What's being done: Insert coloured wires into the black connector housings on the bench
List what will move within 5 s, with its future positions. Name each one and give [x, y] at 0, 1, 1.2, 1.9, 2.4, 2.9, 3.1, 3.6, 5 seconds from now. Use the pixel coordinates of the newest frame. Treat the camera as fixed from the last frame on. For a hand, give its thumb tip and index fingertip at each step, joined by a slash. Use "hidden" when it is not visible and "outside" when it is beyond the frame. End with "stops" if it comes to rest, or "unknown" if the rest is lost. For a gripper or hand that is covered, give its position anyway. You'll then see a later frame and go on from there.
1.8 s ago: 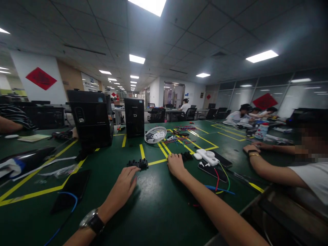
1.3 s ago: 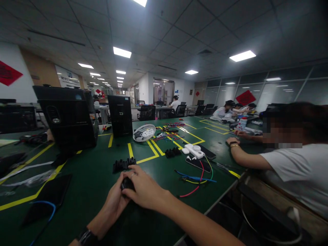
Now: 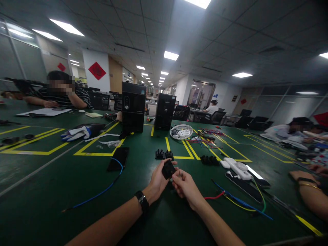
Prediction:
black connector housing: [169, 169] [172, 164] [149, 159] [171, 160] [184, 160] [177, 157] stops
black connector housing: [206, 160] [206, 160] [206, 160] [206, 160] [206, 160] [199, 165] [196, 167] [188, 173] [170, 174]
red wire: [211, 197] [211, 188] [210, 193] [112, 197] stops
green-yellow wire: [240, 205] [240, 205] [240, 205] [240, 205] [240, 205] [240, 205] [240, 205] [240, 205] [227, 168]
left hand: [165, 160]/[170, 159] [166, 156]/[171, 156] [150, 154]/[152, 152] [160, 163]/[170, 165] [176, 167]/[177, 166] [179, 171]/[182, 170] [180, 172]/[183, 171] [176, 169]/[173, 163] [169, 164]/[174, 165]
right hand: [172, 174]/[176, 178] [174, 171]/[178, 177] [176, 168]/[179, 175] [136, 177]/[136, 165] [184, 166]/[182, 156] [193, 156]/[195, 153] [197, 162]/[198, 159] [188, 176]/[187, 169] [229, 172]/[226, 173]

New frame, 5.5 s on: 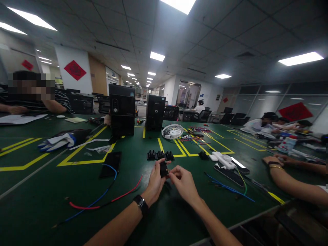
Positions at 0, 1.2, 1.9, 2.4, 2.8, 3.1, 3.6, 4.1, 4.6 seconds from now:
black connector housing: [163, 169] [165, 170] [157, 170] [169, 173] [182, 160] [179, 157] stops
black connector housing: [203, 156] [203, 156] [203, 156] [203, 156] [203, 156] [203, 156] [198, 159] [189, 163] [176, 183]
green-yellow wire: [170, 174] [173, 169] [180, 156] [122, 180] [123, 171] stops
left hand: [159, 161]/[165, 160] [158, 163]/[161, 163] [154, 163]/[157, 164] [164, 167]/[168, 167] [167, 167]/[168, 166] [166, 165]/[168, 165] [168, 164]/[174, 165] [173, 168]/[176, 165] [174, 172]/[175, 169]
right hand: [170, 173]/[170, 176] [171, 169]/[170, 170] [178, 158]/[175, 158] [132, 183]/[132, 169] [183, 167]/[179, 154] [180, 162]/[176, 151] [197, 156]/[197, 153] [184, 168]/[183, 161] [239, 197]/[232, 195]

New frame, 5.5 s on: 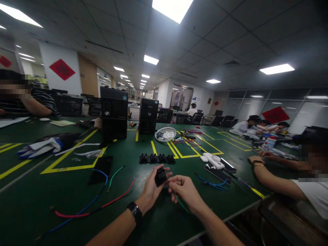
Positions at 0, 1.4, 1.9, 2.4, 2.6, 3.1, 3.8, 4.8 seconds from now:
black connector housing: [144, 159] [144, 159] [144, 159] [144, 159] [144, 159] [148, 158] [169, 160] [150, 161]
black connector housing: [153, 159] [153, 159] [153, 159] [153, 159] [153, 159] [155, 158] [177, 157] [177, 157]
black connector housing: [162, 159] [162, 159] [162, 159] [162, 159] [162, 159] [163, 159] [184, 157] [184, 157]
black connector housing: [171, 159] [171, 159] [171, 159] [171, 159] [171, 159] [172, 159] [191, 157] [191, 157]
black connector housing: [161, 176] [160, 174] [143, 168] [157, 176] [169, 172] [177, 159] [198, 157] [198, 157]
green-yellow wire: [180, 202] [196, 216] [189, 190] [112, 186] stops
blue wire: [210, 184] [210, 184] [210, 184] [210, 184] [210, 184] [210, 184] [218, 179] [162, 159]
left hand: [158, 167]/[163, 165] [159, 165]/[162, 161] [140, 161]/[144, 158] unknown
right hand: [172, 181]/[172, 182] [162, 182]/[161, 193] [163, 171]/[160, 178] [149, 187]/[149, 165] [172, 180]/[169, 163] [180, 163]/[178, 150] [213, 185]/[208, 179] [165, 162]/[161, 158]

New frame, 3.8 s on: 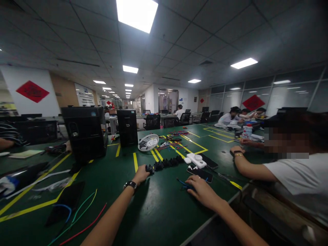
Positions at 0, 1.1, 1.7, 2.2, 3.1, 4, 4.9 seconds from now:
black connector housing: [150, 169] [124, 178] [126, 177] [124, 179] [118, 180] [106, 177] [134, 185]
blue wire: [184, 184] [138, 173] [134, 177] [131, 180] [126, 184] [129, 184] [84, 220]
blue wire: hidden [195, 185] [195, 185] [195, 185] [195, 185] [195, 185] [175, 171]
left hand: [150, 173]/[150, 169] [128, 180]/[120, 175] [124, 179]/[119, 176] [123, 178]/[119, 176] [124, 176]/[119, 177] [92, 175]/[98, 172] [127, 177]/[133, 175]
right hand: [190, 188]/[185, 182] [138, 175]/[134, 172] [134, 180]/[128, 176] [133, 182]/[127, 178] [129, 185]/[122, 181] [136, 181]/[132, 189] [176, 173]/[174, 173]

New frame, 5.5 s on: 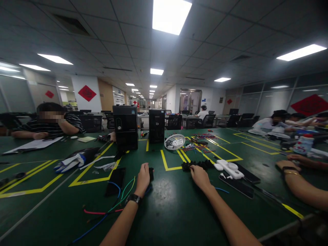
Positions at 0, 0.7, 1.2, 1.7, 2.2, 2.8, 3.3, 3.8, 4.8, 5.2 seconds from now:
black connector housing: [186, 167] [186, 167] [175, 172] [174, 174] [177, 175] [174, 176] [165, 175] [161, 172] [155, 167] [154, 168]
blue wire: [191, 169] [194, 167] [184, 172] [180, 173] [181, 173] [176, 177] [174, 182] [133, 185] stops
left hand: [149, 163]/[151, 163] [178, 158]/[176, 156] [184, 176]/[175, 168] [183, 180]/[173, 169] [178, 178]/[176, 169] [172, 169]/[167, 166] [158, 170]/[161, 167] [166, 172]/[169, 170] [172, 172]/[171, 171] [173, 170]/[173, 170]
right hand: [192, 169]/[190, 169] [197, 169]/[193, 167] [186, 172]/[183, 165] [183, 176]/[178, 171] [184, 177]/[179, 171] [180, 180]/[175, 173] [185, 184]/[181, 182] [159, 177]/[157, 167] [159, 169]/[158, 159] [192, 172]/[185, 163]

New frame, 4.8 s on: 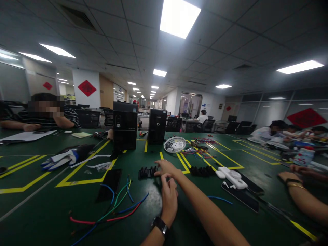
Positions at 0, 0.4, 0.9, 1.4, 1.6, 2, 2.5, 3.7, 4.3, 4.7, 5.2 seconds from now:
black connector housing: [194, 171] [191, 171] [172, 191] [173, 192] [170, 187] [170, 184] [167, 184] [169, 183] [164, 184] [156, 180] [169, 187]
blue wire: [219, 198] [219, 198] [213, 207] [206, 217] [200, 217] [190, 217] [179, 175] [173, 186] [171, 191] [177, 201] [134, 201]
left hand: [174, 178]/[173, 177] [175, 177]/[175, 176] [166, 175]/[172, 176] [171, 176]/[172, 177] [168, 173]/[167, 171] [165, 171]/[168, 171] [163, 170]/[165, 172] [165, 173]/[169, 175] [157, 177]/[157, 172] [149, 176]/[149, 171] unknown
right hand: [158, 173]/[157, 162] [193, 179]/[186, 168] [188, 186]/[182, 171] [193, 189]/[189, 186] [179, 184]/[174, 181] [179, 186]/[177, 187] [180, 178]/[179, 178] [174, 188]/[168, 182] [175, 191]/[171, 192] [183, 197]/[178, 195] [162, 189]/[158, 176]

